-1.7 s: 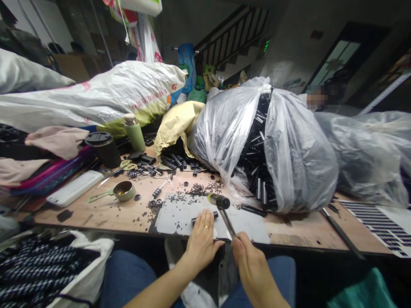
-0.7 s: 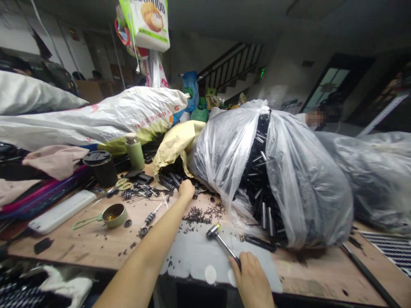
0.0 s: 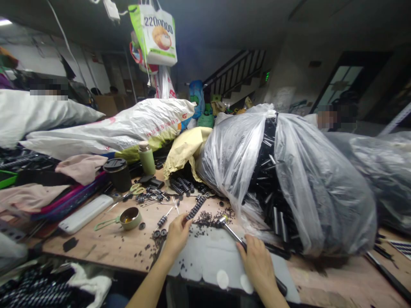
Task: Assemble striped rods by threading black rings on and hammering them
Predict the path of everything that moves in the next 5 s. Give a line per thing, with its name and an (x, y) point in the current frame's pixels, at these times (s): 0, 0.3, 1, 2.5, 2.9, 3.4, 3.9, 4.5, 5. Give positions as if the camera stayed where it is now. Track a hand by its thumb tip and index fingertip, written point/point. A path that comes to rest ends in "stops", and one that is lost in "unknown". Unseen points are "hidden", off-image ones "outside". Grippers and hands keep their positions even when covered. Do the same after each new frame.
small mallet with black handle: (241, 242) (246, 248) (246, 248) (246, 248) (240, 239) (231, 257) (227, 250) (253, 273) (253, 273)
black and white striped rod: (195, 210) (196, 244) (204, 255) (216, 254) (210, 250) (207, 254) (216, 259) hidden hidden
black and white striped rod: hidden hidden hidden hidden hidden hidden hidden (185, 185) (194, 227)
left hand: (190, 218)/(191, 215) (189, 248)/(189, 239) (221, 240)/(221, 249) (214, 261)/(221, 248) (205, 253)/(216, 244) (230, 286)/(220, 248) (216, 269)/(222, 258) (182, 191)/(186, 193) (196, 226)/(200, 216)
right hand: (239, 243)/(244, 239) (261, 231)/(265, 225) (235, 249)/(223, 244) (218, 271)/(221, 238) (246, 248)/(247, 255) (237, 274)/(236, 291) (237, 259)/(240, 272) (252, 241)/(254, 243) (218, 206)/(216, 206)

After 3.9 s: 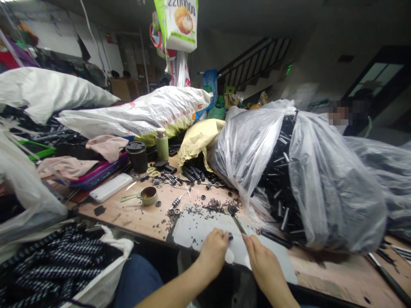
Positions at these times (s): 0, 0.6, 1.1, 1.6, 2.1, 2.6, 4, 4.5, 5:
small mallet with black handle: (240, 228) (266, 245) (266, 245) (266, 245) (266, 245) (266, 245) (266, 245) (266, 245) (256, 238)
black and white striped rod: hidden (200, 172) (211, 207) (213, 208) (215, 219) (223, 221) (226, 239) (224, 237) (223, 231)
black plastic channel strip: hidden hidden hidden hidden hidden (271, 230) (228, 239) (225, 238) hidden
left hand: (225, 245)/(230, 238) (195, 177)/(198, 180) (210, 208)/(213, 199) (215, 210)/(217, 205) (218, 220)/(221, 211) (229, 222)/(226, 212) (228, 218)/(232, 217) (226, 221)/(229, 220) (217, 236)/(227, 230)
right hand: (245, 238)/(246, 250) (259, 226)/(260, 228) (228, 194)/(226, 194) (223, 204)/(222, 201) (222, 221)/(216, 214) (273, 235)/(270, 234) (226, 259)/(232, 216) (221, 256)/(227, 215) (261, 244)/(263, 251)

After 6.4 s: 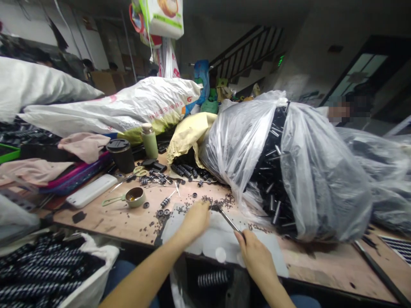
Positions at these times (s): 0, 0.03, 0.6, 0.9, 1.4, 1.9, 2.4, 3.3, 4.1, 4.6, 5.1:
small mallet with black handle: (233, 226) (233, 225) (231, 218) (232, 218) (255, 239) stops
bunch of striped rods: (184, 171) (184, 171) (194, 173) (194, 185) (194, 187) (191, 191) stops
black plastic channel strip: hidden hidden hidden hidden hidden (232, 229) (251, 250) (230, 251) (230, 239) stops
black and white striped rod: hidden hidden hidden hidden hidden (207, 200) (207, 200) (207, 200) (202, 208) (206, 218) (202, 223)
left hand: (208, 212)/(209, 205) (202, 201)/(202, 195) (197, 169)/(193, 167) (208, 189)/(204, 184) (208, 195)/(205, 183) (231, 220)/(232, 225) (247, 224)/(247, 226) (207, 218)/(207, 210) (195, 216)/(197, 210) (214, 216)/(213, 208) (206, 207)/(209, 203)
right hand: (236, 235)/(242, 244) (236, 234)/(242, 243) (232, 232)/(237, 237) (232, 231)/(236, 235) (268, 194)/(266, 192) (233, 239)/(231, 241) (252, 254)/(250, 256) (224, 268)/(233, 233) (226, 251)/(237, 224) (225, 250)/(238, 224) (224, 252)/(241, 221)

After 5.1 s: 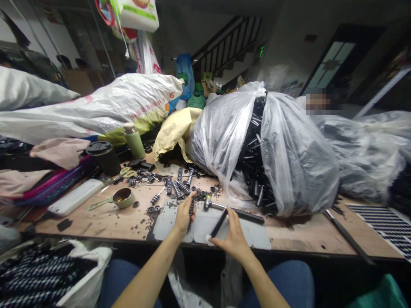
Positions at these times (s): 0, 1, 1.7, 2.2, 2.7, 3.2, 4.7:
small mallet with black handle: (235, 212) (235, 212) (235, 212) (233, 213) (228, 227) (204, 227) (238, 229)
black plastic channel strip: (219, 223) (199, 225) (203, 224) hidden hidden hidden hidden
black and white striped rod: (191, 213) (193, 226) (200, 226) (203, 223) (202, 224) (197, 221) hidden
large clear bag of black strips: (263, 152) (263, 152) (263, 152) (263, 152) (263, 152) (263, 152) (257, 145)
left hand: (193, 197)/(197, 194) (196, 204)/(203, 207) (206, 212)/(209, 211) (201, 227)/(208, 220) (204, 230)/(210, 220) (215, 242)/(212, 218) (225, 185)/(221, 179)
right hand: (213, 236)/(226, 206) (196, 251)/(202, 203) (198, 244)/(205, 207) (229, 210)/(230, 213) (234, 235)/(235, 247) (209, 237)/(209, 247) (253, 203)/(246, 198)

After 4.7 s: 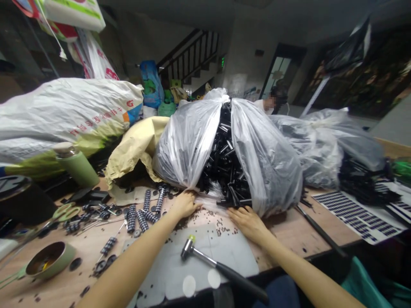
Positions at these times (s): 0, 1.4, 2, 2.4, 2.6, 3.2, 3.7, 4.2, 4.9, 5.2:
small mallet with black handle: (220, 269) (220, 269) (220, 269) (220, 269) (220, 269) (220, 269) (220, 269) (220, 269) (210, 274) (187, 292)
black and white striped rod: hidden (139, 214) (153, 252) (160, 251) (159, 260) (158, 295) (166, 303) (179, 280) (173, 265) (169, 271)
black plastic channel strip: hidden hidden (211, 175) (175, 238) (173, 255) (170, 298) (172, 297) (182, 276) hidden hidden
large clear bag of black strips: (228, 156) (229, 165) stops
left hand: (202, 204)/(197, 196) (139, 208)/(138, 203) (161, 230)/(164, 225) (179, 246)/(171, 252) (175, 257)/(170, 260) (162, 262)/(171, 256) (171, 261)/(181, 262) (181, 267)/(184, 255) (169, 275)/(180, 259) (189, 288)/(186, 256)
right hand: (234, 221)/(227, 216) (218, 191)/(214, 182) (213, 169)/(205, 172) (168, 246)/(167, 217) (170, 287)/(168, 227) outside/(173, 257) outside/(173, 257) outside/(179, 253) (220, 279)/(221, 289) (207, 293)/(210, 306)

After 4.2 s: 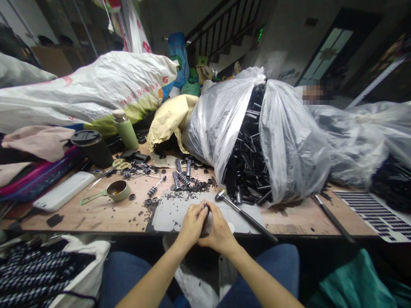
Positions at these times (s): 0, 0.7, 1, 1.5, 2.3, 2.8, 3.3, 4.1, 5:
small mallet with black handle: (244, 215) (235, 212) (222, 213) (213, 210) (240, 221) stops
black and white striped rod: (205, 219) (200, 210) (197, 213) (200, 208) hidden hidden hidden hidden hidden
black and white striped rod: hidden hidden hidden hidden (183, 181) (197, 199) (204, 196) (190, 201) (188, 204)
left hand: (208, 211)/(209, 205) (197, 215)/(205, 208) (212, 226)/(210, 207) (202, 219)/(208, 210) (185, 183)/(184, 176) (201, 201)/(194, 192) (204, 203)/(206, 192) (193, 204)/(194, 194) (192, 204)/(194, 195)
right hand: (198, 238)/(206, 203) (238, 223)/(236, 231) (230, 225)/(230, 235) (221, 222)/(224, 232) (197, 191)/(195, 191) (200, 186)/(199, 188) (213, 190)/(214, 190) (196, 197)/(194, 194) (195, 197)/(194, 196)

